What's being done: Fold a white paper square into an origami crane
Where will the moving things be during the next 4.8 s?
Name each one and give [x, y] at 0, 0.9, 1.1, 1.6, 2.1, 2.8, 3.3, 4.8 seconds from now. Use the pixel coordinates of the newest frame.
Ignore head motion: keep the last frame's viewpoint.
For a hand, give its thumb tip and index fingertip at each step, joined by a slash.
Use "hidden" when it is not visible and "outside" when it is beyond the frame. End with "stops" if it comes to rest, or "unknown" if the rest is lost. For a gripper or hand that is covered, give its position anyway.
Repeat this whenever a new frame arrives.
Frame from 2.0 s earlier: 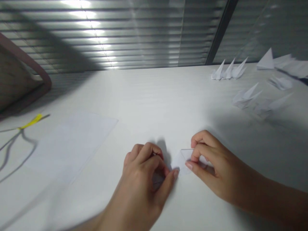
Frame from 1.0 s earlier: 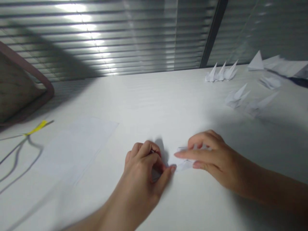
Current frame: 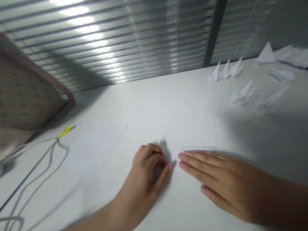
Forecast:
partly folded white origami paper: [183, 158] [182, 158] [182, 158] [182, 158] [181, 158] [181, 158] [182, 157] [187, 186]
left hand: [171, 165]/[170, 171] [172, 163]/[169, 172] [171, 162]/[166, 172] [169, 163]/[164, 172] [167, 165]/[162, 171] [163, 161]/[163, 172] [163, 163]/[164, 169] [180, 194]/[187, 160]
right hand: [204, 185]/[180, 169] [202, 188]/[178, 173] [201, 189]/[177, 172] [200, 187]/[177, 170] [201, 189]/[177, 170] [200, 190]/[177, 171] [200, 190]/[177, 172] [197, 223]/[180, 185]

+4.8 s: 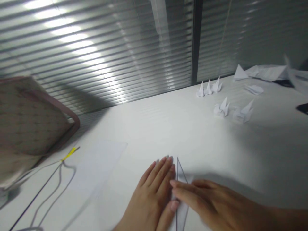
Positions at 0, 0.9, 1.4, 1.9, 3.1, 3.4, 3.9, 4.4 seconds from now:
partly folded white origami paper: [181, 194] [179, 187] [182, 182] [172, 195] [181, 223] [179, 222] [179, 217] [180, 222]
left hand: [177, 203]/[180, 170] [170, 207]/[187, 192] unknown
right hand: [191, 229]/[175, 194] [197, 172]/[196, 171] [198, 170]/[197, 169] [196, 171]/[197, 177] [192, 179]/[198, 185] [190, 183]/[191, 187] [189, 181]/[193, 190] [188, 179]/[197, 189]

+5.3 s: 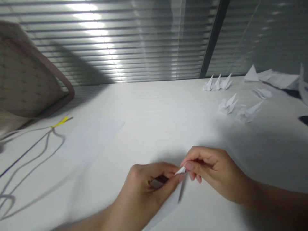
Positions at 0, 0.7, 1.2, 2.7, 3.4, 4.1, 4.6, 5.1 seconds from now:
partly folded white origami paper: [168, 201] [168, 202] [167, 201] [171, 179] [166, 173] [169, 157] [175, 157] [173, 155]
left hand: [182, 178]/[188, 179] [181, 175]/[192, 173] [184, 173]/[191, 181] [180, 172]/[177, 183] [166, 160]/[170, 162] [166, 172]/[174, 170] [167, 167]/[175, 164] [167, 156]/[166, 163]
right hand: [183, 165]/[183, 171] [183, 164]/[183, 172] [187, 151]/[181, 166] [181, 161]/[184, 165] [186, 181]/[178, 178] [195, 166]/[191, 172] [188, 162]/[184, 170] [185, 157]/[185, 161]

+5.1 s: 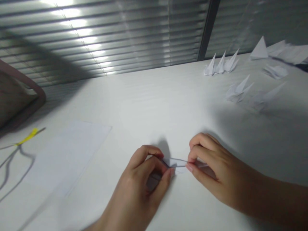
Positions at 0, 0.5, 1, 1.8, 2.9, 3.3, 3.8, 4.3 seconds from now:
partly folded white origami paper: [177, 166] [178, 165] [178, 165] [169, 163] [170, 161] [170, 161] [169, 161] [168, 159]
left hand: [169, 168]/[169, 177] [168, 166]/[166, 179] [167, 176]/[174, 171] [197, 229]/[187, 173] outside/[192, 173] outside/[194, 175] outside/[196, 175] [209, 224]/[201, 170]
right hand: [192, 165]/[193, 172] [194, 165]/[195, 170] [193, 163]/[195, 169] [191, 160]/[199, 167] [203, 158]/[207, 166] [205, 162]/[207, 167] [202, 161]/[206, 167] [202, 158]/[205, 165]

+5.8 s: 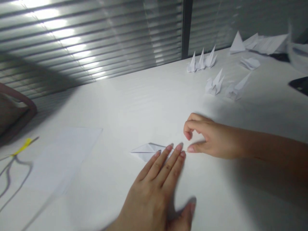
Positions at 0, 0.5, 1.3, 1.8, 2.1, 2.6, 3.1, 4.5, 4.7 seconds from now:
partly folded white origami paper: [154, 151] [154, 151] [153, 150] [153, 150] [158, 146] [166, 146] [162, 146] [159, 135] [156, 133]
left hand: [189, 201]/[186, 157] [186, 202]/[183, 157] [181, 202]/[177, 157] [166, 205]/[167, 161] [162, 198]/[168, 157] [160, 178]/[172, 160] [155, 165]/[163, 156] [163, 138]/[173, 149] [165, 136]/[173, 148]
right hand: [189, 148]/[189, 143] [186, 149]/[187, 143] [182, 151]/[185, 141] [184, 151]/[184, 142] [177, 152]/[171, 142] [177, 151]/[168, 143] [172, 147]/[169, 143] [175, 148]/[162, 146] [179, 144]/[170, 143]

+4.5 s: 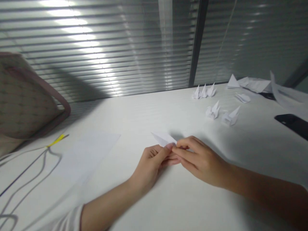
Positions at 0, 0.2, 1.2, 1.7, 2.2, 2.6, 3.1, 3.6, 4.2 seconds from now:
partly folded white origami paper: [169, 142] [168, 141] [164, 141] [162, 140] [162, 140] [162, 141] [160, 140] [158, 140] [157, 141]
left hand: [173, 145]/[179, 155] [174, 143]/[179, 154] [164, 141]/[172, 147] [162, 140]/[171, 147] [161, 139]/[173, 148] [166, 138]/[179, 153] [176, 147]/[180, 157] [176, 146]/[176, 154] [180, 155]/[180, 160]
right hand: [181, 154]/[171, 152] [183, 152]/[177, 150] [182, 150]/[180, 150] [183, 150]/[179, 147] [183, 146]/[180, 147] [180, 152]/[184, 161] [180, 153]/[186, 165] [184, 152]/[181, 154] [182, 152]/[181, 154]

